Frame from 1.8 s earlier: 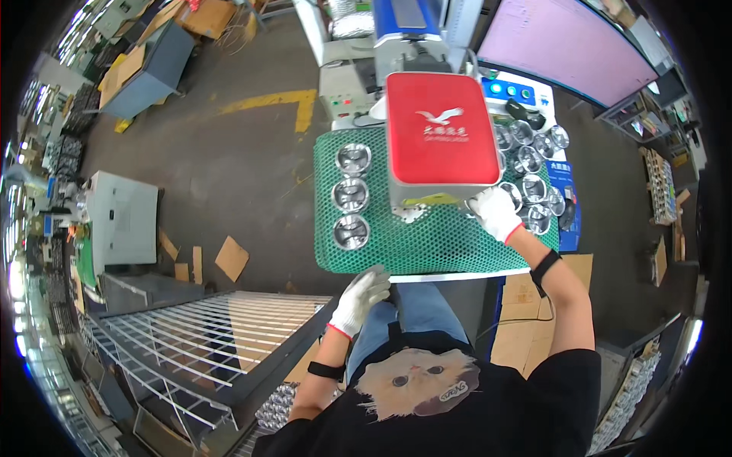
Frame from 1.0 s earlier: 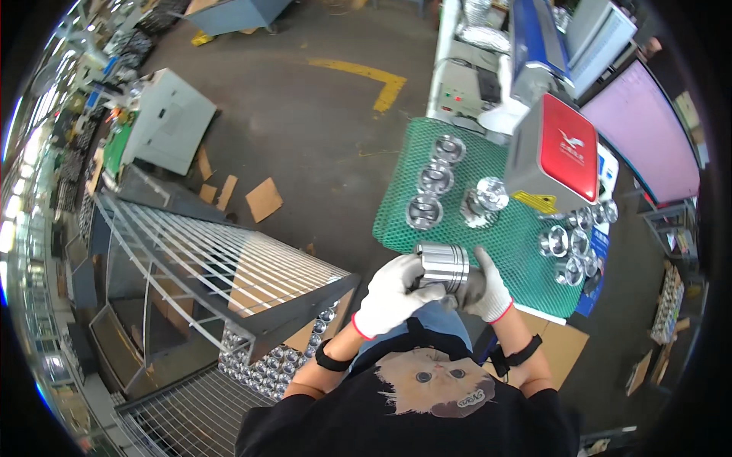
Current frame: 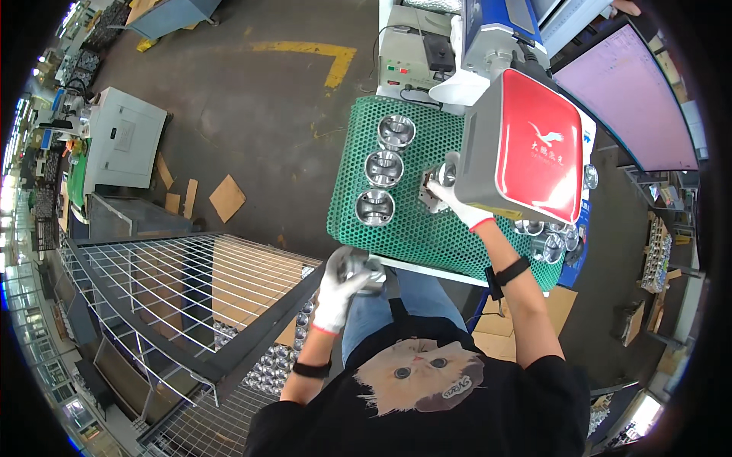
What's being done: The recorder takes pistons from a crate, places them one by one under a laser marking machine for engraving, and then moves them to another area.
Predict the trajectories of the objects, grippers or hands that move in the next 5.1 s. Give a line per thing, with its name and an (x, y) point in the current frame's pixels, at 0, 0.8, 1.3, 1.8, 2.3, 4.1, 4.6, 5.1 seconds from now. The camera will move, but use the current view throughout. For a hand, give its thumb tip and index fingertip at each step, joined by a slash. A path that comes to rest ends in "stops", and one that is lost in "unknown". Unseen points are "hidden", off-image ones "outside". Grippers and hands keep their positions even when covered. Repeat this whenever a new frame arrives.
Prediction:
aluminium piston: (450, 173) (449, 175) (448, 190) (448, 190) (448, 190) (448, 190) (448, 190) hidden
aluminium piston: (363, 273) (332, 314) (412, 358) (406, 399) (364, 390) (423, 224) stops
aluminium piston: hidden hidden hidden hidden hidden (481, 249) (411, 272) (496, 275)
left hand: (366, 275)/(350, 248) (334, 307)/(324, 285) (422, 375)/(423, 305) (391, 330)/(438, 320) (345, 331)/(387, 326) (383, 268)/(392, 264) (399, 296)/(407, 256) (468, 196)/(457, 169)
right hand: (432, 184)/(442, 161) (436, 180)/(449, 163) (443, 288)/(413, 289) (412, 368)/(426, 327) (374, 366)/(393, 312) (477, 254)/(484, 251) (446, 246)/(418, 254) (512, 260)/(499, 258)

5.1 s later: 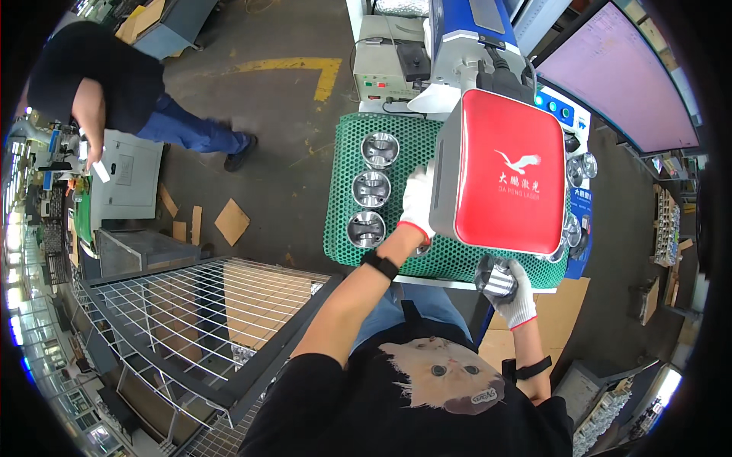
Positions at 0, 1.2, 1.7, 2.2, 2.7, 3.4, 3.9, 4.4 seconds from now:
aluminium piston: hidden (324, 340) (347, 322) (403, 346) (394, 332) (373, 269) (370, 263) hidden
aluminium piston: (495, 278) (428, 185) (434, 189) stops
pair of aluminium pistons: (375, 169) (375, 169) (375, 169) (375, 169) (375, 169) (375, 169) (375, 169) (358, 159)
bunch of three aluminium pistons: (367, 230) (367, 230) (367, 230) (367, 230) (367, 230) (367, 230) (379, 238) (447, 269)
left hand: (458, 202)/(444, 175) (323, 339)/(312, 321) (360, 324)/(335, 293) (364, 311)/(388, 291) (365, 307)/(377, 301) (356, 261)/(382, 260) (349, 259)/(371, 264) (369, 168)/(368, 153)
right hand: (511, 261)/(498, 259) (414, 188)/(421, 167) (432, 275)/(434, 263) (425, 308)/(409, 307) (403, 319)/(396, 312) (379, 287)/(375, 267) (382, 248)/(378, 230) (451, 280)/(449, 267)

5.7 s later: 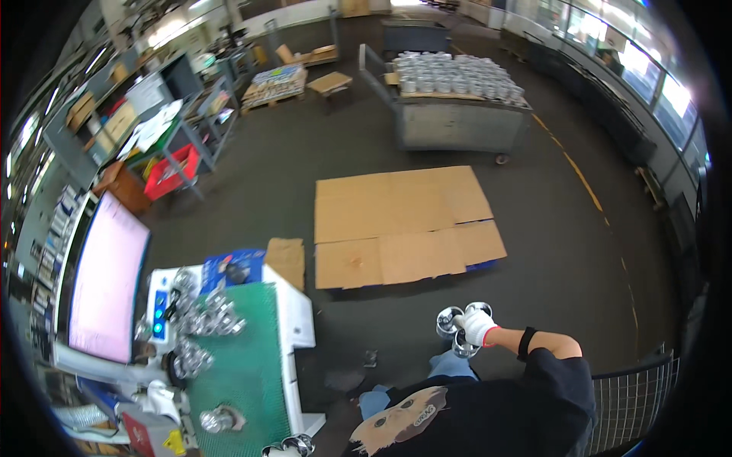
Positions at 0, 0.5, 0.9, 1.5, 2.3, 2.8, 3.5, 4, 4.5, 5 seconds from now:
pair of aluminium pistons: (289, 447) (411, 294) (429, 269) (459, 233) (479, 220) (474, 215) (475, 211) (470, 205) (470, 205) hidden
bunch of three aluminium pistons: (462, 327) (544, 306) (534, 268) (488, 201) (461, 180) stops
left hand: (285, 446)/(276, 451) (413, 297)/(397, 295) (430, 267)/(421, 261) (460, 235)/(456, 233) (483, 220)/(480, 219) (479, 215)/(476, 213) (519, 245)/(509, 246) (554, 300)/(547, 307) (568, 306)/(567, 313) (569, 311)/(567, 312)
right hand: (465, 331)/(461, 325) (540, 315)/(540, 308) (536, 274)/(533, 269) (492, 204)/(489, 201) (467, 182)/(463, 175) (470, 196)/(463, 188) (478, 214)/(473, 208) (482, 207)/(477, 200) (573, 211)/(572, 214) (483, 228)/(483, 229)

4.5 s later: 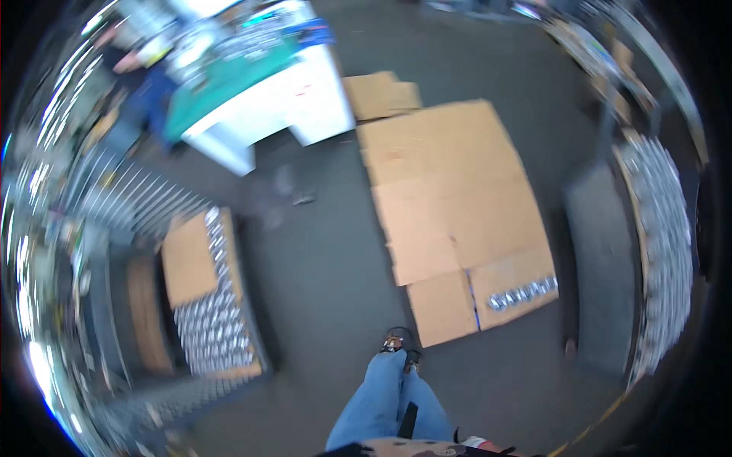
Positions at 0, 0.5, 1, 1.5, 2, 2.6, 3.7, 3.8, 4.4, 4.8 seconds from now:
brown cardboard sheet: (190, 260) (190, 260) (190, 260) (190, 266) (208, 264) (199, 263) (259, 256) (280, 247) (271, 393) (274, 416)
left hand: (325, 418)/(321, 416) (315, 416)/(320, 416) (236, 369)/(240, 366) (337, 421)/(362, 426) (289, 401)/(315, 410) (305, 392)/(328, 397) (227, 304)/(245, 298) (237, 303)/(255, 299) (267, 392)/(278, 387) (269, 414)/(281, 417)
right hand: (461, 456)/(460, 454) (454, 306)/(453, 307) (284, 252)/(290, 254) (215, 274)/(234, 270) (228, 264)/(239, 265) (220, 269)/(229, 270) (237, 274)/(247, 281) (241, 261)/(252, 272) (219, 287)/(228, 296) (213, 305)/(221, 312)

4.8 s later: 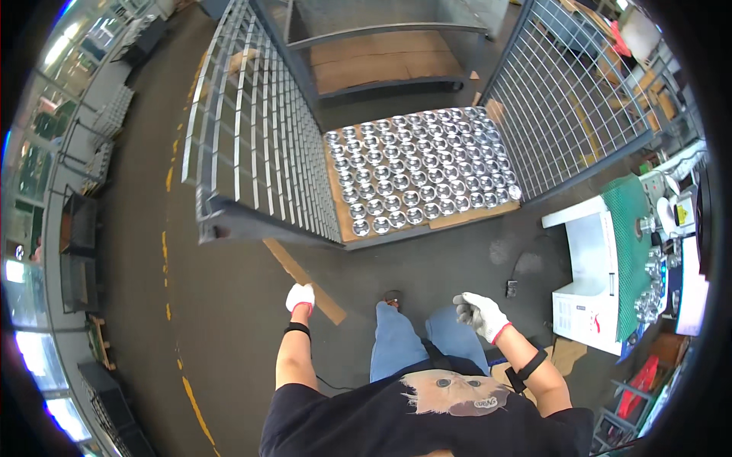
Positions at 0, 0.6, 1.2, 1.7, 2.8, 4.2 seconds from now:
brown cardboard sheet: (303, 280) (333, 238) (333, 238) (333, 238) (333, 238) hidden
bunch of three aluminium pistons: hidden (431, 187) (431, 187) (418, 190) (442, 207) (633, 277)
bunch of three aluminium pistons: hidden (459, 194) (441, 197) (439, 210) (520, 278) (595, 343)
left hand: (308, 283)/(304, 289) (340, 287)/(331, 289) (415, 228)/(409, 216) (413, 214)/(420, 203) (428, 225)/(427, 215) (631, 280)/(629, 278)
right hand: (467, 295)/(458, 301) (487, 265)/(488, 270) (445, 204)/(434, 197) (439, 223)/(429, 219) (516, 292)/(514, 281) (582, 356)/(587, 350)

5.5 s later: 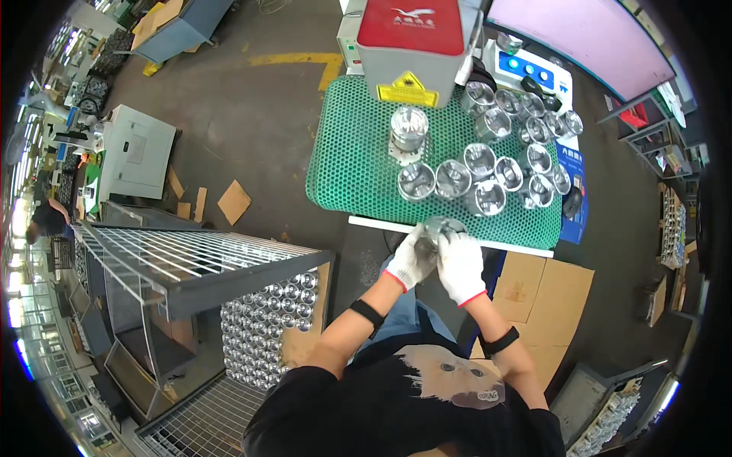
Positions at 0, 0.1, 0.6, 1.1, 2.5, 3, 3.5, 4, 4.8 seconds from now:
aluminium piston: (408, 126) (408, 126) (408, 126) (408, 126) (327, 231) (329, 255) (326, 255) (329, 254) (341, 237)
aluminium piston: (443, 236) (443, 257) (398, 356) (326, 280) (407, 124) (402, 123) (412, 132) (401, 131) (390, 137)
left hand: (421, 225)/(440, 227) (416, 246)/(435, 247) (367, 341)/(394, 315) (321, 276)/(331, 279) (332, 232)/(319, 218) (337, 254)/(329, 237) (337, 244)/(328, 232) (342, 244)/(334, 236) (360, 239)/(353, 209)
right hand: (438, 254)/(442, 241) (446, 268)/(450, 256) (410, 322)/(394, 298) (371, 233)/(339, 246) (404, 148)/(417, 121) (397, 129)/(418, 106) (413, 120)/(419, 107) (394, 120)/(408, 111) (428, 228)/(430, 210)

